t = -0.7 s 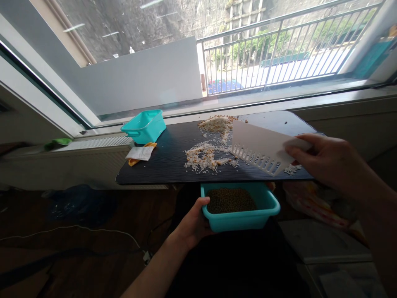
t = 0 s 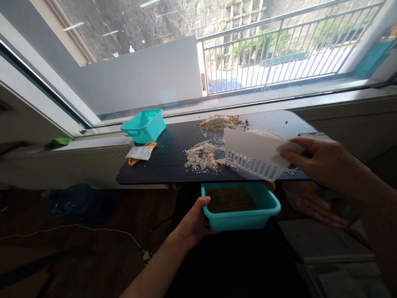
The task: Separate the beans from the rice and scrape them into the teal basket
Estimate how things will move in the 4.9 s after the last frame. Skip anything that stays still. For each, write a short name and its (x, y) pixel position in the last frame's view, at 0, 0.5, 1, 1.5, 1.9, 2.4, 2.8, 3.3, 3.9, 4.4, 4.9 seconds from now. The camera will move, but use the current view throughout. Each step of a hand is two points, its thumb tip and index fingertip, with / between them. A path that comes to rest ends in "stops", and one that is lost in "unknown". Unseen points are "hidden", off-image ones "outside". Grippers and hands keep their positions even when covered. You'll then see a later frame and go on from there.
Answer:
white slotted plastic scraper: (254, 152) (250, 162) (254, 159) (252, 150) (243, 151) (245, 152) (245, 155) (244, 160) (239, 161) (251, 144) (238, 155)
right hand: (282, 152)/(282, 154) (279, 160)/(276, 161) (277, 158)/(275, 160) (278, 150)/(274, 150) (264, 151)/(259, 152) (269, 151)/(267, 153) (271, 154)/(268, 155) (268, 159)/(267, 160) (259, 160)/(256, 161) (276, 145)/(276, 147) (263, 152)/(261, 155)

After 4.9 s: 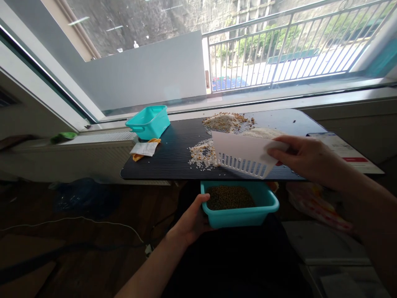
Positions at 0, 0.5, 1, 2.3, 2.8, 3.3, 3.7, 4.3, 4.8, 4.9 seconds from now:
white slotted plastic scraper: (244, 153) (237, 157) (240, 162) hidden (245, 138) (246, 141) (247, 144) (249, 150) (248, 155) (246, 157)
teal basket with beans: (239, 204) (236, 203) (230, 202) (236, 201) stops
left hand: (209, 194)/(219, 198) (206, 194)/(216, 198) (200, 192)/(211, 195) (206, 189)/(215, 194) stops
right hand: (271, 151)/(269, 154) (262, 156)/(258, 155) (267, 158)/(263, 159) unknown

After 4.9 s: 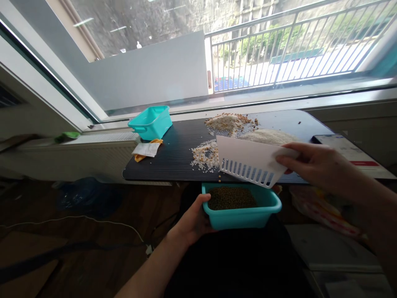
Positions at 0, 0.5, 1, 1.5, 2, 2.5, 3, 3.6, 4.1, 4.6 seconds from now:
white slotted plastic scraper: (250, 160) (244, 162) (250, 152) (247, 154) (249, 158) (232, 155) (226, 161) (236, 165) (219, 164) (239, 157)
teal basket with beans: (240, 205) (240, 206) (239, 207) (238, 205) (237, 206) (231, 204) stops
left hand: (209, 194)/(219, 198) (208, 194)/(219, 198) (208, 194)/(218, 199) (208, 194)/(218, 199) (208, 194)/(217, 200) (202, 194)/(212, 199) stops
right hand: (279, 158)/(277, 160) (269, 160)/(265, 161) (276, 152)/(275, 154) (273, 154)/(272, 156) (275, 158)/(273, 160) (258, 154)/(256, 157) (252, 158)/(249, 158) (269, 161)/(263, 161) (245, 163)/(241, 161) (262, 158)/(259, 160)

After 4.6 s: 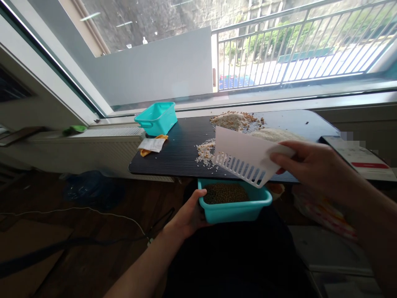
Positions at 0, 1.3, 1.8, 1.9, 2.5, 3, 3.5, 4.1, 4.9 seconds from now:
white slotted plastic scraper: (246, 155) (246, 156) (259, 164) (259, 162) (257, 146) (252, 143) (235, 151) (228, 160) (236, 144)
right hand: (269, 156)/(266, 158) (277, 152)/(273, 154) (292, 162)/(290, 164) (292, 161)/(288, 162) (281, 147)/(277, 146) (278, 142)/(276, 144) (263, 149)/(259, 151) (248, 161)/(244, 162) (259, 141)/(258, 145)

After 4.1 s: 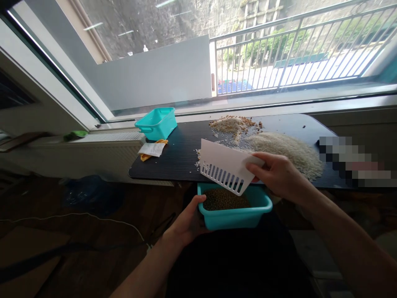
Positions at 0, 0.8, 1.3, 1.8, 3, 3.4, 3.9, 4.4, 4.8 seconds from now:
white slotted plastic scraper: (227, 164) (235, 149) hidden hidden (238, 158) (240, 160) (244, 165) (237, 164) (238, 158)
right hand: (247, 165)/(243, 166) (258, 146)/(256, 149) unknown

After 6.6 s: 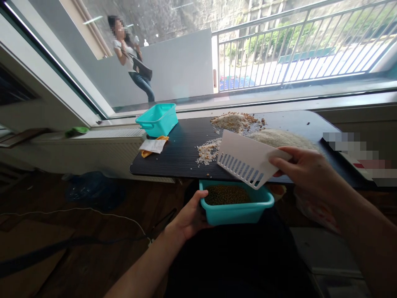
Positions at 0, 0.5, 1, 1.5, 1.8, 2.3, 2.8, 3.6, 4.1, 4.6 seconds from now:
white slotted plastic scraper: (247, 158) (257, 145) (230, 160) (232, 154) (236, 151) (265, 141) (248, 144) (225, 166) (247, 141) (244, 145)
right hand: (267, 159)/(262, 157) (286, 149)/(282, 148) (255, 160)/(250, 160) (256, 155)/(251, 154) (258, 154)/(252, 153) (293, 144)/(289, 140) (272, 142)/(267, 143) (253, 164)/(249, 162) (272, 142)/(269, 142) (270, 146)/(267, 147)

